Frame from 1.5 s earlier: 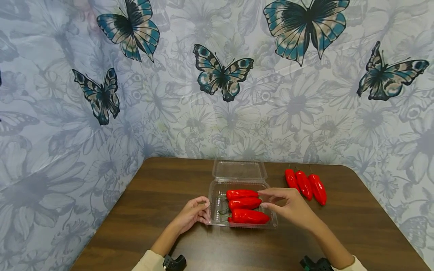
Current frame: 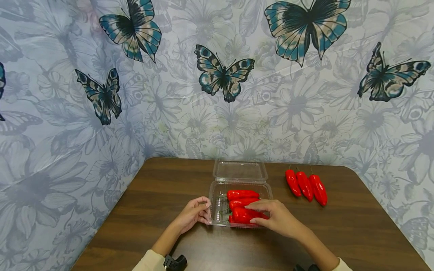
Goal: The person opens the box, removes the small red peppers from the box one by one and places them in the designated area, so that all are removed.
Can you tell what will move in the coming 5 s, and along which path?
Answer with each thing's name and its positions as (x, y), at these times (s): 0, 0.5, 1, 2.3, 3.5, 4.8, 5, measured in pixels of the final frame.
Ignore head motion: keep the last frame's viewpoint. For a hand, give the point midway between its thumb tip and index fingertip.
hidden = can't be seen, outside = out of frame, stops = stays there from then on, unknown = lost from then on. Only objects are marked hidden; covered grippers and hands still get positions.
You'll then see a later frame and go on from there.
small red pepper: (249, 216) (249, 216) (249, 215) (254, 208) (262, 197) (286, 183) (289, 181)
right hand: (248, 217) (249, 218) (249, 217) (252, 210) (262, 199) (289, 181) (293, 181)

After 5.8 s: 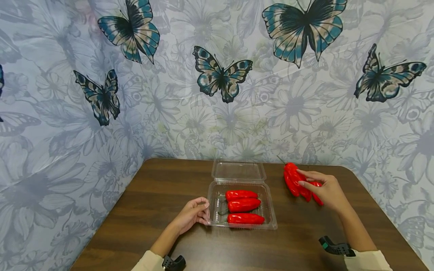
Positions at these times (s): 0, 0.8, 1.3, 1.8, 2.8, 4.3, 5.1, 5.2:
small red pepper: (298, 180) (305, 178) (311, 177) (317, 178) (328, 181) (333, 191) (333, 195) (333, 195)
right hand: (301, 178) (308, 177) (315, 175) (321, 175) (332, 177) (336, 187) (335, 190) (335, 190)

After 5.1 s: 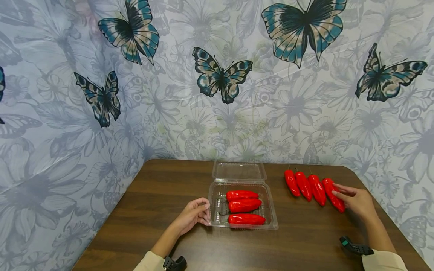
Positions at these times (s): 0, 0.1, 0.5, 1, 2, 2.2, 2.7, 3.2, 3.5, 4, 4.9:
right hand: (336, 190) (336, 190) (335, 191) (335, 190) (339, 172) (332, 171) (315, 171) (307, 174) (302, 176) (289, 181) (264, 205)

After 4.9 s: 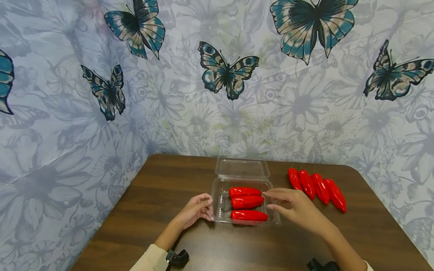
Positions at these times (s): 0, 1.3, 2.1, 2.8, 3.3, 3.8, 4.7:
right hand: (268, 203) (253, 210) (247, 214) stops

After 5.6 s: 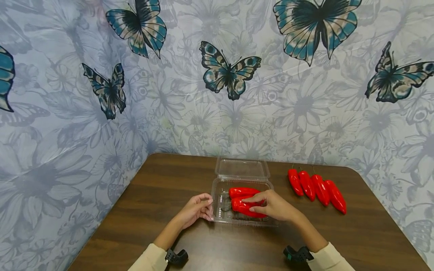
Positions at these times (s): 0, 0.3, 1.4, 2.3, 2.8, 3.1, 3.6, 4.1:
small red pepper: (248, 209) (250, 205) (263, 192) (276, 184) (285, 180) (289, 179) (293, 177) (301, 176)
right hand: (247, 208) (249, 204) (263, 190) (277, 183) (287, 178) (292, 176) (296, 174) (305, 174)

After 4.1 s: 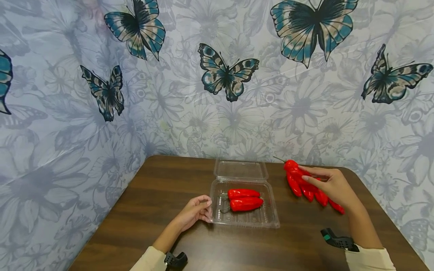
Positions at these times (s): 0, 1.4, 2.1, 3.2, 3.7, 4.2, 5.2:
small red pepper: (300, 176) (335, 179) (343, 183) (349, 190) (350, 194) (350, 197) (350, 198)
right hand: (303, 174) (340, 177) (348, 179) (352, 186) (352, 191) stops

